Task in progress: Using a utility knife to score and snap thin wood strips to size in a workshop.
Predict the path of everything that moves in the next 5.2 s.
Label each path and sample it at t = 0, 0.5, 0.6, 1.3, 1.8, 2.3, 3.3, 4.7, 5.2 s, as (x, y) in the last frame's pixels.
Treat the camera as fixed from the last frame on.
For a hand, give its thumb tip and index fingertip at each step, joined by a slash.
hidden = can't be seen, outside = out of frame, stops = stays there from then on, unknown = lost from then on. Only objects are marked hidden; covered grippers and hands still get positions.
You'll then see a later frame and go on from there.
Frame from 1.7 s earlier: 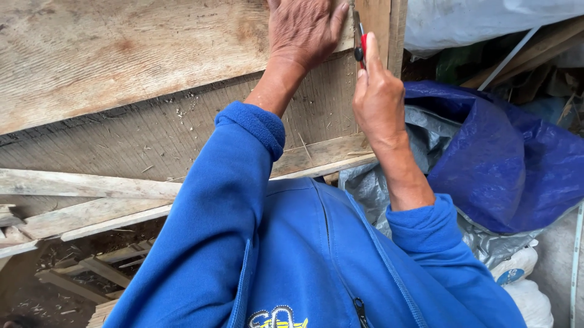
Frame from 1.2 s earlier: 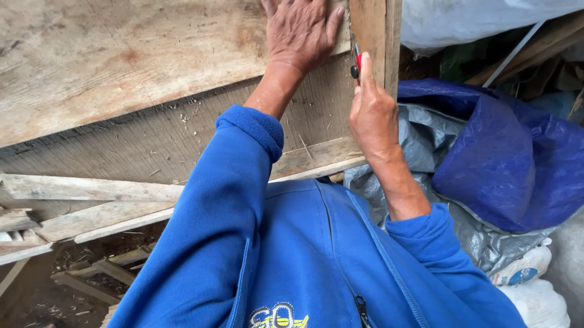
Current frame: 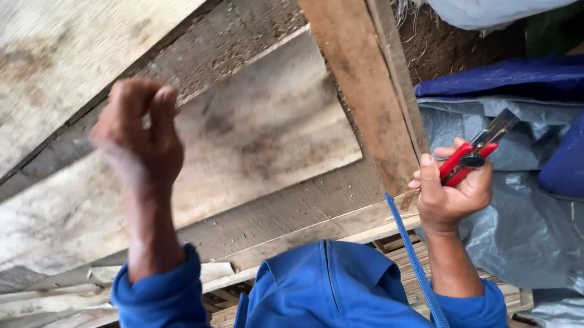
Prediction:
red utility knife: (473, 155) (474, 166) (475, 167) (460, 157) (453, 158) (452, 158) (448, 164) (346, 134) (352, 128)
wide brown-stained veneer sheet: (192, 169) (192, 169) (196, 170) (152, 163) (149, 161) (147, 164) (108, 178) (92, 187) (103, 175)
left hand: (168, 84)/(164, 105) (201, 117)/(182, 117) (193, 131)/(180, 127) (158, 87)/(148, 78) (160, 77)/(149, 69) (154, 77)/(143, 69) (103, 192)/(52, 209) (95, 235)/(93, 237) (96, 233)/(94, 236)
right hand: (431, 154)/(457, 146) (434, 159)/(462, 150) (435, 159)/(462, 150) (424, 158)/(442, 157) (419, 157)/(440, 159) (418, 159)/(436, 162) (417, 167)/(433, 168) (310, 143)/(329, 139) (314, 135)/(332, 134)

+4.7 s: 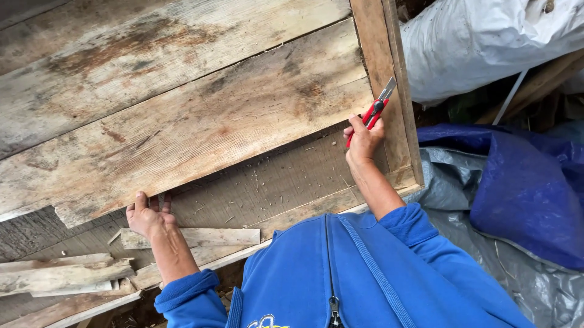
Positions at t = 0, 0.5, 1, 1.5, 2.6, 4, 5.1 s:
wide brown-stained veneer sheet: (192, 128) (201, 121) (193, 121) (195, 129) (199, 135) (219, 118) (207, 112)
left hand: (140, 192)/(133, 196) (142, 189)/(136, 194) (144, 189)/(138, 197) (148, 192)/(144, 199) (165, 112)/(124, 100) (321, 89)/(304, 54) (322, 90)/(306, 54)

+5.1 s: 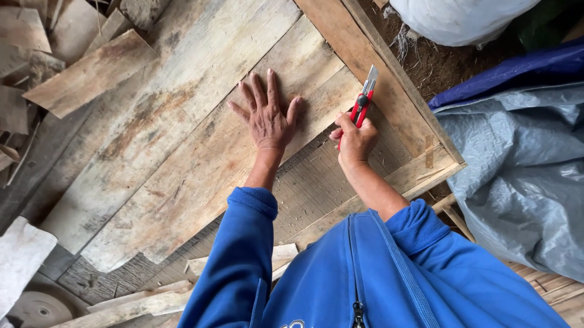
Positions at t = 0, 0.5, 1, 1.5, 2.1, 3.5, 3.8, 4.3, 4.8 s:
red utility knife: (361, 102) (362, 104) (390, 112) (375, 96) (371, 98) (375, 85) (335, 46) (320, 33) (321, 31)
left hand: (300, 99)/(270, 71) (302, 92)/(274, 68) (330, 102)/(288, 63) (353, 89)/(317, 57) (355, 88)/(317, 56) (331, 66)/(297, 43) (327, 62)/(296, 37) stops
right hand: (338, 116)/(344, 115) (339, 113)/(343, 118) (388, 126)/(394, 106) (381, 113)/(384, 86) (382, 119)/(380, 91) (383, 101)/(380, 71) (346, 62)/(339, 30) (334, 49)/(321, 16) (340, 46)/(325, 16)

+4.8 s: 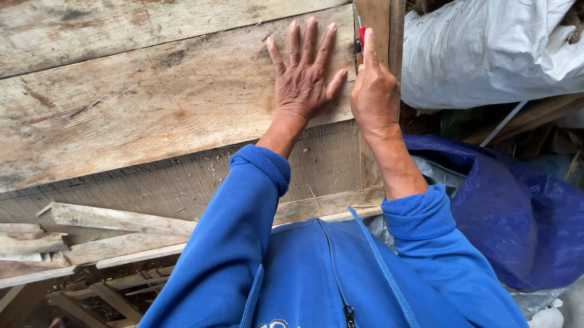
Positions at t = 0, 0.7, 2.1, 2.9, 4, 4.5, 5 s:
red utility knife: (360, 41) (366, 43) (423, 68) (430, 89) (416, 83) (418, 66) (423, 62)
wide brown-stained veneer sheet: (151, 100) (151, 100) (151, 100) (184, 111) (188, 100) (191, 89) (191, 94)
left hand: (347, 71)/(333, 28) (348, 71)/(335, 27) (335, 56)/(312, 16) (301, 27)/(285, 30) (293, 18)/(287, 27) (295, 14)/(290, 23) (310, 116)/(291, 65)
right hand: (366, 66)/(375, 31) (369, 65)/(378, 29) (398, 80)/(409, 82) (403, 90)/(418, 82) (404, 89)/(429, 76) (407, 76)/(429, 61) (408, 75)/(434, 55)

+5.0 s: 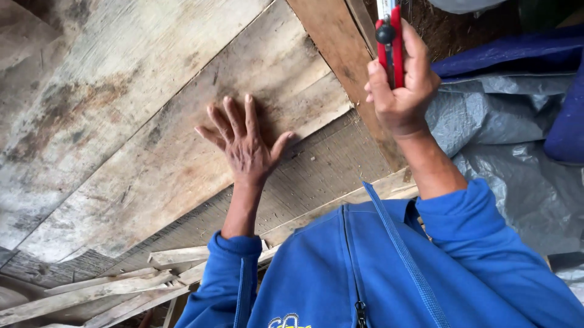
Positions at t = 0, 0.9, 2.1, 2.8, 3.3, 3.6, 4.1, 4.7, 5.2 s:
red utility knife: (389, 36) (326, 108) (298, 99) (300, 98) (274, 172) (215, 256) (218, 244) (155, 267) (127, 294)
wide brown-stained veneer sheet: (187, 150) (176, 128) (195, 136) (145, 65) stops
short narrow wood strip: (184, 255) (184, 255) (184, 255) (184, 255) (184, 255) (184, 255) (191, 260) (122, 307) outside
left hand: (296, 134)/(247, 97) (206, 192)/(168, 185) (115, 191)/(77, 184) outside outside outside (139, 306)/(113, 312) (124, 309)/(116, 303) outside
right hand: (377, 59)/(399, 24) (327, 124)/(328, 112) (292, 109)/(299, 99) (304, 104)/(304, 96) (270, 172)/(271, 178) (219, 258)/(217, 259) (226, 248)/(224, 249) (168, 270)/(168, 269) (135, 297)/(131, 293)

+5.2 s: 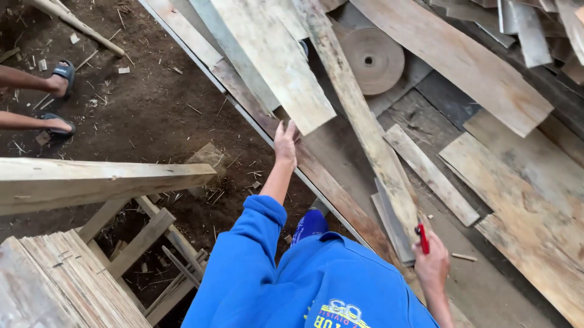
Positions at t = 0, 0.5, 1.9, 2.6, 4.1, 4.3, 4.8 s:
red utility knife: (422, 237) (411, 237) (406, 195) (364, 133) outside outside outside
long narrow mottled wood strip: (358, 109) (370, 103) (384, 113) (384, 113) (384, 113) (384, 113) hidden
cream veneer sheet: (269, 56) (298, 22) (292, 12) (292, 12) hidden hidden hidden
long pale gray-green veneer sheet: (233, 50) (233, 50) (240, 33) (276, 72) (402, 215) (425, 229) (453, 233)
left hand: (293, 121)/(283, 121) (327, 62)/(323, 54) (290, 92)/(292, 93) (349, 164)/(353, 168) (419, 225)/(419, 224) (447, 253)/(445, 248) (474, 279)/(472, 279)
right hand: (416, 245)/(419, 239) (407, 243)/(409, 243) (393, 201)/(396, 196) (348, 143)/(352, 138) outside outside outside

